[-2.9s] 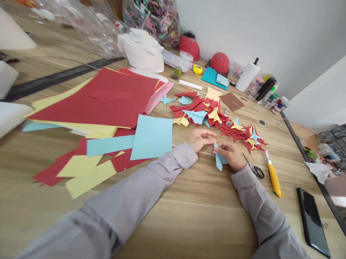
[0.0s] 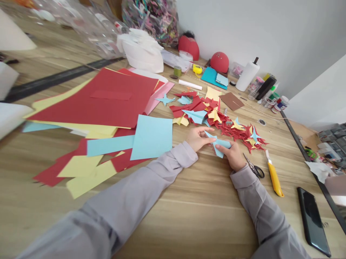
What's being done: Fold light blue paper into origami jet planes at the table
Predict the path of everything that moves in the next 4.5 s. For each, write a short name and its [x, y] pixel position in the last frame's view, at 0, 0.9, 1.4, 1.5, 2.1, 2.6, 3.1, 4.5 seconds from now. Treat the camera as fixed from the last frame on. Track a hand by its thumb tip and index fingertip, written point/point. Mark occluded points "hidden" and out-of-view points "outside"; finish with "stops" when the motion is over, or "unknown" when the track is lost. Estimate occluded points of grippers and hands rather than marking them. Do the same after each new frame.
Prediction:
light blue folded paper jet: [218, 145] [223, 143] [224, 145] [223, 143] [223, 139] stops
left hand: [218, 139]/[215, 130] [221, 145]/[216, 141] [221, 146]/[216, 143] [221, 145]/[216, 142] [220, 142]/[215, 140] [219, 143]/[217, 139] stops

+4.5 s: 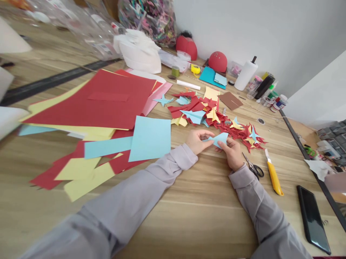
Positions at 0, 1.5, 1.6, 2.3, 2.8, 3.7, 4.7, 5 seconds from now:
light blue folded paper jet: [220, 140] [219, 141] [219, 142] [219, 140] [220, 138] [223, 141] [226, 139] [227, 137]
left hand: [216, 142]/[215, 137] [216, 145]/[217, 138] [217, 145]/[216, 138] [218, 145]/[216, 137] [218, 140]/[214, 133] [218, 141]/[215, 135] [214, 134]/[216, 128] [208, 129]/[209, 126]
right hand: [218, 141]/[218, 143] [216, 144]/[216, 146] [216, 144]/[215, 146] [222, 139]/[218, 147] [222, 139]/[219, 143] [218, 142]/[218, 146] [223, 139]/[222, 143] [225, 137]/[223, 140]

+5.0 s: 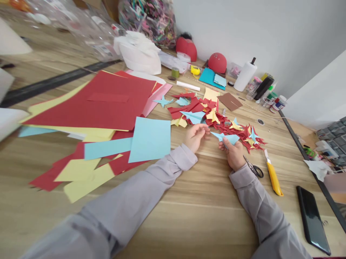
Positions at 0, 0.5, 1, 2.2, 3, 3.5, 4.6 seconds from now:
light blue folded paper jet: [227, 138] [221, 138] [207, 133] [212, 142] [210, 142] [209, 152] [214, 144]
left hand: [208, 130]/[208, 127] [219, 146]/[220, 132] [215, 135]/[212, 137] [219, 145]/[217, 143] [217, 144]/[216, 142] [220, 147]/[218, 148] [218, 148]/[217, 144]
right hand: [224, 138]/[222, 141] [218, 142]/[217, 135] [219, 142]/[219, 140] [217, 145]/[219, 144] [219, 146]/[222, 145] [220, 148]/[221, 148] [218, 146]/[217, 144]

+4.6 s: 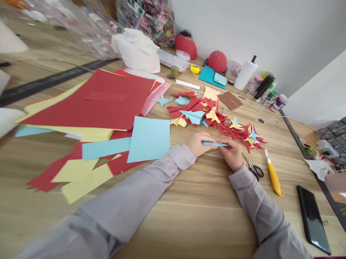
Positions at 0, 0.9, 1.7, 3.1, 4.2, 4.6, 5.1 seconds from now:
left hand: [218, 147]/[217, 143] [218, 145]/[216, 144] [218, 143]/[217, 143] [218, 144]/[220, 143] [213, 143]/[214, 144] stops

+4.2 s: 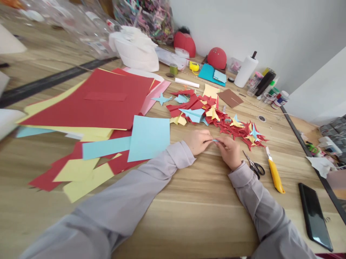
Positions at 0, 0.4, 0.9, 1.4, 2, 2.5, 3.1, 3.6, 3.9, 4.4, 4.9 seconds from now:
left hand: [214, 141]/[214, 142] [213, 141]/[212, 143] [213, 141]/[212, 142] [212, 142]/[211, 143] [212, 141]/[210, 142] [213, 141]/[211, 141] [213, 141]/[211, 142] [213, 142]/[213, 141] [213, 140]/[213, 135] [214, 141]/[212, 142] [215, 141]/[213, 139]

